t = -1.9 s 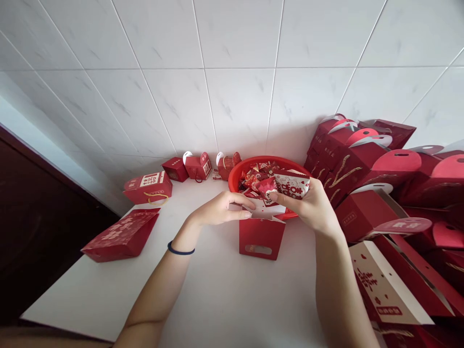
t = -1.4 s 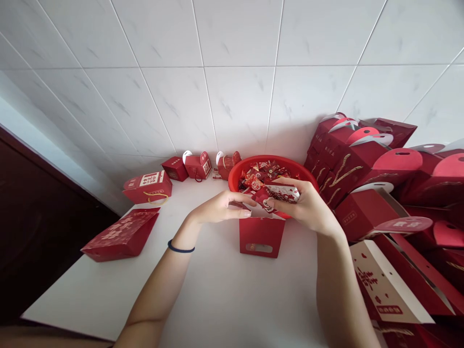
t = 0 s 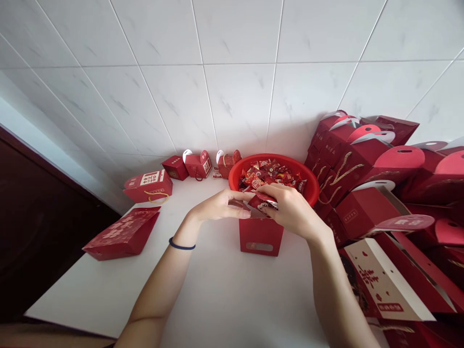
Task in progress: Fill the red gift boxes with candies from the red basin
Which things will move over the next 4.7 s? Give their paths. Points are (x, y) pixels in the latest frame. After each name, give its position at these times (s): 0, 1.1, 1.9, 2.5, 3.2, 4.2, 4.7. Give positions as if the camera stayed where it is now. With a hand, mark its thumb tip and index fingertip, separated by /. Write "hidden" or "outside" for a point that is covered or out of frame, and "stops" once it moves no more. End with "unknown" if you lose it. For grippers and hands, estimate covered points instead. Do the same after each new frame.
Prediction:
red gift box with oval window: (261, 233) (261, 234) (262, 233) (263, 230) (254, 202) (263, 202) (267, 208)
left hand: (251, 216)/(261, 202) (252, 218)/(264, 202) (252, 216)/(263, 203) (254, 216)/(264, 203) (238, 172)/(234, 166) (247, 179)/(242, 164) (253, 183)/(248, 174)
right hand: (267, 205)/(257, 202) (264, 211)/(260, 220) (264, 220)/(255, 225) (270, 206)/(261, 201) (265, 192)/(258, 182) (278, 171)/(270, 156) (279, 176)/(270, 163)

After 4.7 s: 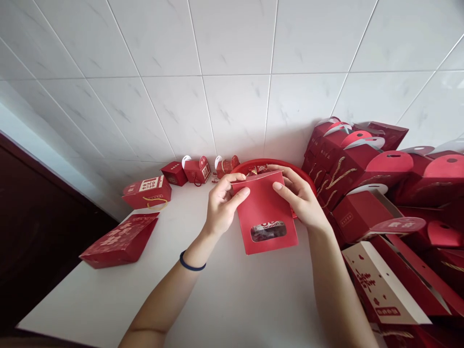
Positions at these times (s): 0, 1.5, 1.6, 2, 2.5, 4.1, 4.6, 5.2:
red gift box with oval window: (264, 213) outside outside (437, 117) (407, 136) (415, 134) stops
red floral gift box with white characters: (122, 241) (122, 241) (122, 241) (122, 241) (122, 241) (125, 242) (151, 232) (220, 232)
left hand: (250, 189)/(245, 180) (257, 198)/(259, 197) (261, 202)/(263, 202) (263, 206)/(268, 209) (262, 205)/(267, 208) (152, 216)/(125, 217) (161, 229)/(156, 230) (201, 217)/(205, 214)
right hand: (274, 181)/(266, 169) outside outside (446, 79)/outside (402, 126)/(414, 128) (250, 120)/(242, 110) (240, 175)/(236, 168) (232, 215)/(249, 223)

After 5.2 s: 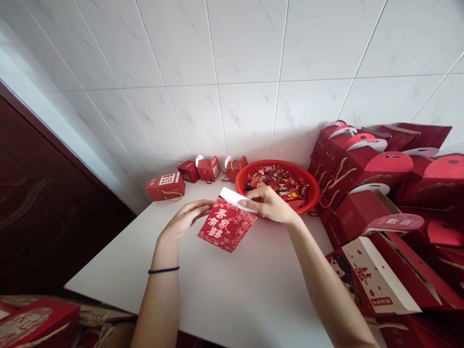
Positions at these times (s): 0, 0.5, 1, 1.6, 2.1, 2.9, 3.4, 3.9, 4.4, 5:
red floral gift box with white characters: (228, 221) (248, 232) stops
bunch of red candy packets with yellow and white labels: hidden hidden hidden hidden (290, 194) (309, 171) (310, 171) (307, 170) (312, 170) (314, 173)
left hand: (213, 205)/(215, 204) (242, 202)/(241, 203) (251, 200)/(253, 202) (271, 185)/(274, 185) (284, 196)/(291, 186) (276, 193)/(280, 191) (289, 167)/(284, 170) (301, 175)/(295, 171) (279, 183)/(284, 183) (282, 181)/(287, 179)
right hand: (239, 202)/(253, 211) (253, 200)/(260, 208) (297, 167)/(296, 173) (297, 171)/(298, 173) (302, 171)/(306, 170) (310, 168)/(310, 169) (305, 169)/(308, 168) (299, 170)/(304, 168) (304, 168)/(310, 168) (305, 170)/(311, 169)

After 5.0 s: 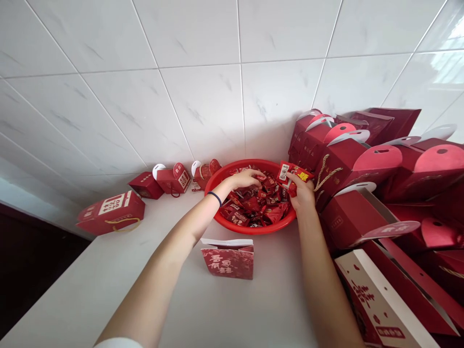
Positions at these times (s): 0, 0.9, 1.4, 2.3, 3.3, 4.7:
bunch of red candy packets with yellow and white labels: (295, 176) (294, 176) (290, 174) (253, 219) (243, 216) (229, 237)
left hand: (262, 187)/(267, 183) (262, 197)/(262, 197) (230, 214)/(229, 211) unknown
right hand: (285, 173)/(292, 171) (284, 174)/(289, 170) (281, 175)/(282, 168) (245, 237)/(235, 224) (230, 229)/(229, 223) (223, 245)/(212, 238)

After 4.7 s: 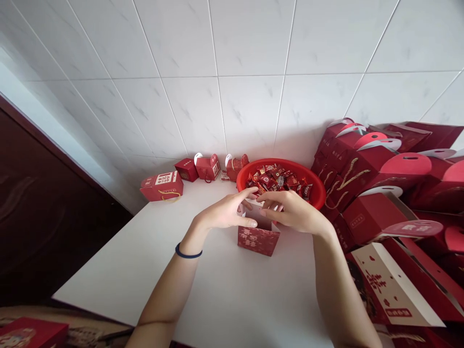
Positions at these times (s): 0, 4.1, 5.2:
left hand: (257, 224)/(261, 189) (328, 311)/(330, 312) unknown

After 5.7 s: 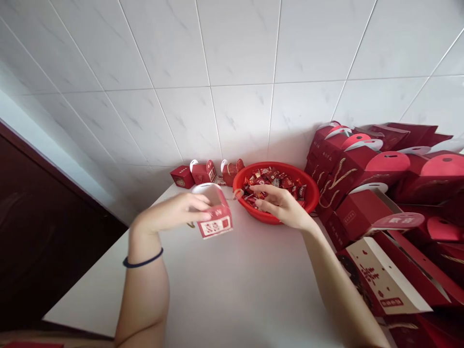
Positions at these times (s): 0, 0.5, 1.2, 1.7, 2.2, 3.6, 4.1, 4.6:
red gift box with white label and rope handles: (212, 211) (257, 247) (259, 252) stops
right hand: (256, 200)/(249, 191) (276, 238)/(275, 232) (279, 194)/(279, 194) (276, 187)/(277, 183) (273, 193)/(277, 184) unknown

